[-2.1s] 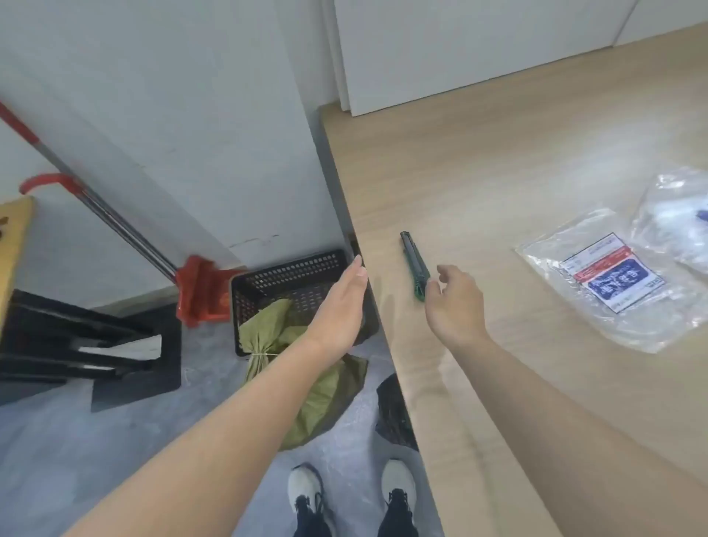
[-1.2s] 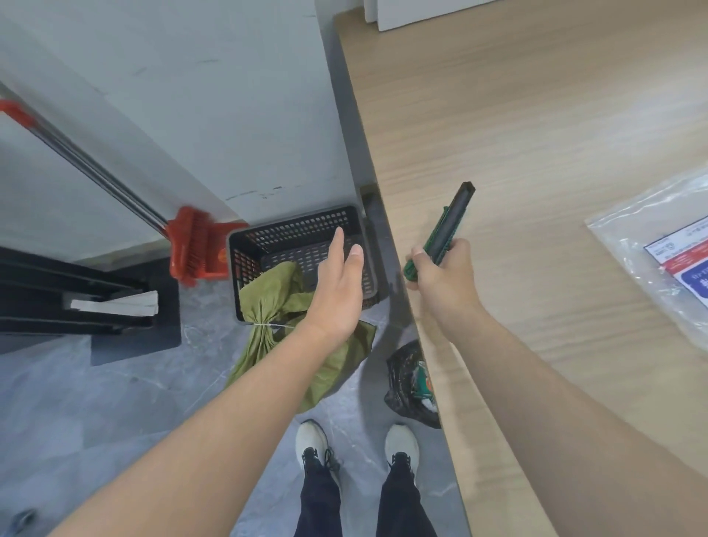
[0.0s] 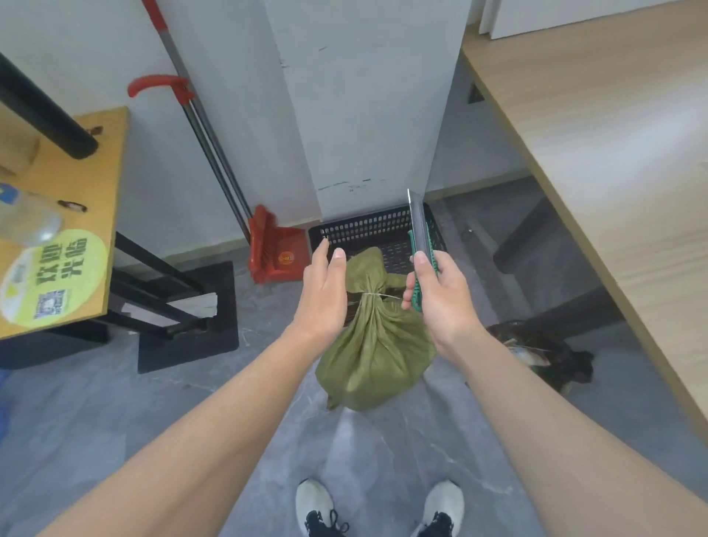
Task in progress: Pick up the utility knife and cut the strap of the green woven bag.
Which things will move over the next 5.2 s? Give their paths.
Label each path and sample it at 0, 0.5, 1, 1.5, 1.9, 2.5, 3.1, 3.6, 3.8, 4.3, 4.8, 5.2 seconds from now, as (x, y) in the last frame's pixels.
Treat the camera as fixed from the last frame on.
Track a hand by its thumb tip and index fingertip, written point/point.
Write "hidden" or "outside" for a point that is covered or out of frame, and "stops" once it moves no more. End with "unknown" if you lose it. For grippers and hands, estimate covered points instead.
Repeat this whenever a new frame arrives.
green and black utility knife: (420, 246) (413, 304) (402, 309) (400, 313) (398, 319) (395, 321) (394, 318) (396, 316) (395, 315) (396, 316) (426, 297) (412, 304)
green woven bag: (374, 343) (374, 343) (378, 348) (380, 347) (383, 346) (383, 348) (381, 347) (381, 345) (381, 345) (385, 349) (403, 348) (393, 348)
white zip tie strap: (376, 295) (376, 295) (376, 295) (381, 300) (373, 302) (374, 303) (377, 302) (377, 299) (379, 297) (381, 304) (391, 321) (382, 321)
left hand: (338, 247)/(326, 235) (368, 307)/(372, 295) (374, 300)/(371, 288) (378, 302)/(377, 297) (374, 304)/(371, 301) (375, 306)/(369, 303) (377, 311)/(373, 306) (374, 305)/(375, 304) (377, 304)/(374, 304) (379, 308)/(374, 322) (385, 326)/(386, 336) (383, 309)/(375, 329)
right hand: (418, 255)/(407, 261) (413, 308)/(409, 311) (408, 314)/(399, 322) (397, 315)/(398, 307) (396, 324)/(398, 311) (394, 326)/(398, 318) (394, 324)/(400, 313) (396, 322)/(402, 314) (397, 322)/(404, 315) (393, 320)/(405, 318) (421, 302)/(433, 297) (409, 306)/(414, 307)

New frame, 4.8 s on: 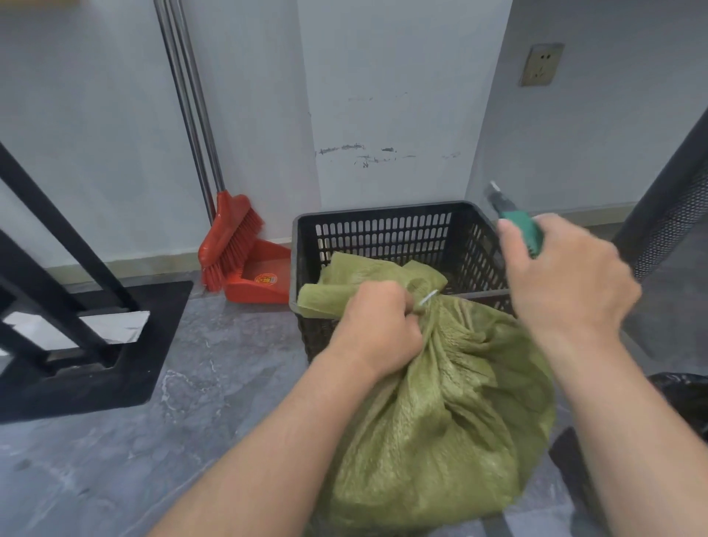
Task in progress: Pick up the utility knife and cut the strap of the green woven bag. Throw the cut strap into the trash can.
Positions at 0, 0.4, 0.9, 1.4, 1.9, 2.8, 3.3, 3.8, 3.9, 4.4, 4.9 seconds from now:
green and black utility knife: (517, 219) (480, 248) (477, 244) (474, 243) (477, 249) (554, 274) (643, 302) (602, 375) (593, 393) (562, 440) (538, 475)
green woven bag: (442, 404) (423, 395) (408, 393) (363, 368) stops
white zip tie strap: (427, 297) (405, 297) (379, 298) (354, 299) (275, 238) (479, 192) (554, 250) (597, 318) (610, 329) (653, 421) (575, 408)
left hand: (411, 313)/(414, 333) (411, 258)/(390, 305) (379, 282)/(388, 282) (340, 300)/(331, 247) (248, 214)/(243, 210) (437, 265)/(460, 251) (550, 321)/(566, 305) (587, 365)/(595, 359) (597, 373)/(602, 371) (603, 431)/(610, 440) (557, 437)/(558, 439)
right hand: (508, 219)/(529, 232) (474, 240)/(479, 265) (472, 232)/(468, 264) (470, 233)/(466, 263) (461, 253)/(469, 256) (541, 276)/(533, 260) (613, 308)/(628, 281) (584, 384)/(583, 369) (581, 405)/(572, 386) (547, 462)/(551, 442) (546, 493)/(545, 487)

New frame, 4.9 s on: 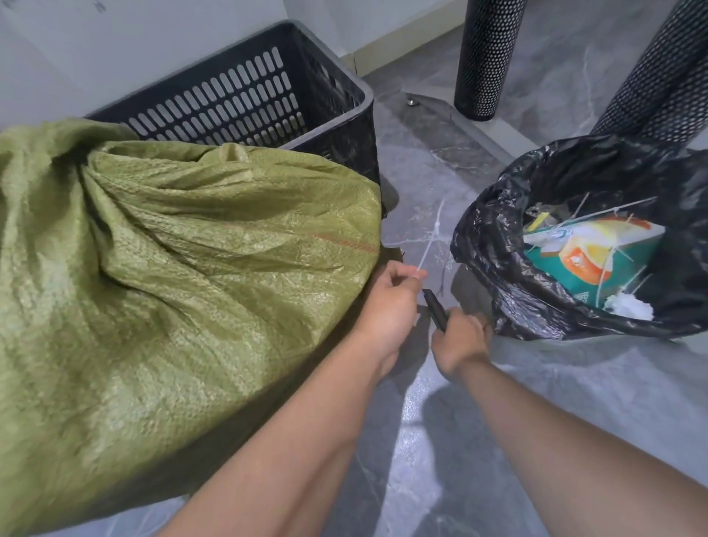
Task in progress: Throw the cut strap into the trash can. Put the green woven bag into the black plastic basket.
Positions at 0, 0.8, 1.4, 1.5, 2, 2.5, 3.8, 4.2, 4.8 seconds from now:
green and black utility knife: (438, 314) (444, 333) (449, 347) stops
green woven bag: (160, 304) (160, 304) (160, 304) (160, 304) (160, 304) (160, 304) (202, 329) (230, 311) (124, 265)
white zip tie strap: (434, 236) (573, 170) hidden hidden hidden hidden hidden hidden hidden
left hand: (417, 277)/(422, 278) (510, 218)/(520, 223) (622, 76)/(623, 97) (523, 121)/(523, 122) (438, 158)/(450, 182) (412, 150)/(420, 186) (68, 433)/(12, 240) (117, 342)/(82, 226) outside

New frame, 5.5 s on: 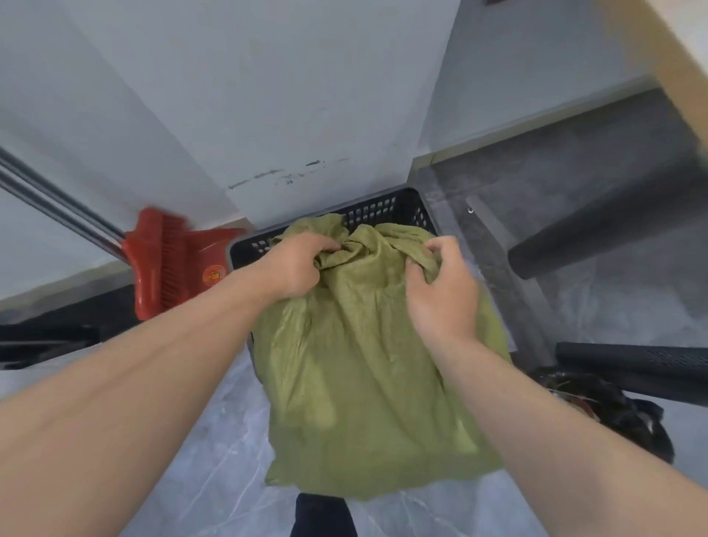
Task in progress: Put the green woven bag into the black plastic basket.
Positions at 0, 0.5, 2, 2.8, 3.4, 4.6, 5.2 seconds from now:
green woven bag: (371, 360) (363, 349) (348, 299) (347, 256) (346, 268) (311, 145) outside
left hand: (297, 267)/(338, 248) (324, 260)/(313, 227) (284, 338)/(252, 357) (220, 274)/(227, 304) (157, 227)/(168, 274) unknown
right hand: (419, 262)/(418, 256) (351, 246)/(374, 207) (415, 247)/(442, 274) (462, 182)/(454, 206) (494, 146)/(480, 178) unknown

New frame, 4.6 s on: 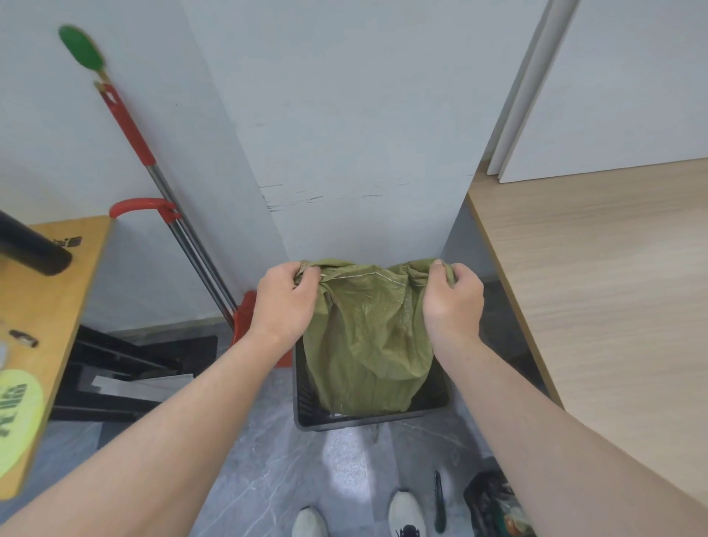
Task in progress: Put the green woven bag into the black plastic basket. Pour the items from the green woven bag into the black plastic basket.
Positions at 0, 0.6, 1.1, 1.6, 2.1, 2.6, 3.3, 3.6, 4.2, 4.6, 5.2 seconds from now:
green woven bag: (367, 335) (372, 329) (368, 320) (352, 312) (319, 316) (550, 482) hidden hidden hidden hidden hidden
left hand: (311, 268)/(299, 291) (314, 240)/(297, 265) (299, 200)/(281, 234) (239, 141)/(251, 189) (18, 82)/(65, 170) unknown
right hand: (440, 266)/(446, 290) (449, 239)/(459, 266) (459, 195)/(463, 238) (487, 135)/(499, 176) (599, 101)/outside unknown

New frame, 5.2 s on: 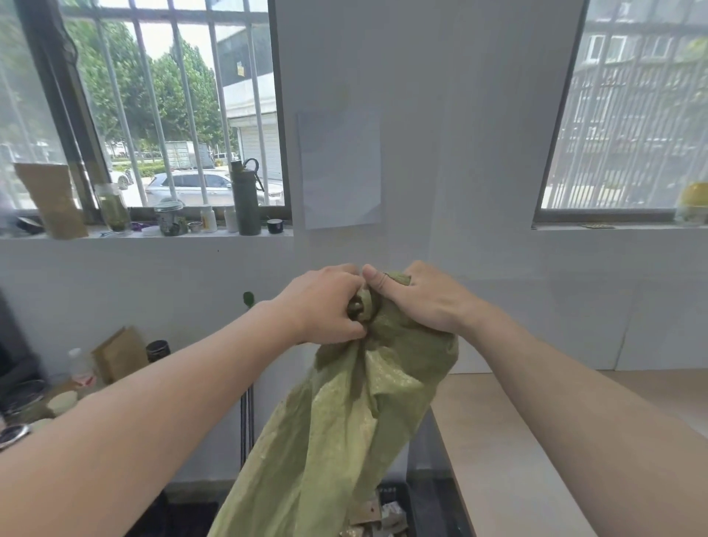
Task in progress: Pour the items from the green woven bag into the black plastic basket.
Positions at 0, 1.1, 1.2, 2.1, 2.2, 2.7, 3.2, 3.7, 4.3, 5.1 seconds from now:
green woven bag: (348, 399) (356, 381) (356, 380) (346, 377) (347, 378) (335, 379) (339, 375) (335, 383) (347, 363) (337, 405)
left hand: (364, 327)/(358, 311) (361, 342)/(368, 265) (348, 332)/(355, 290) (375, 301)/(368, 297) (377, 307)/(368, 301) (369, 313)/(359, 277) (352, 293)/(346, 291) (382, 306)/(364, 303) (368, 305)/(348, 284) (365, 314)/(350, 311)
right hand: (362, 265)/(417, 293) (391, 296)/(394, 296) (394, 298)/(396, 298) (410, 282)/(393, 251) (408, 279)/(390, 259) (393, 290)/(393, 290) (374, 320)/(376, 261) (411, 295)/(402, 280) (400, 307)/(407, 303) (418, 303)/(399, 285)

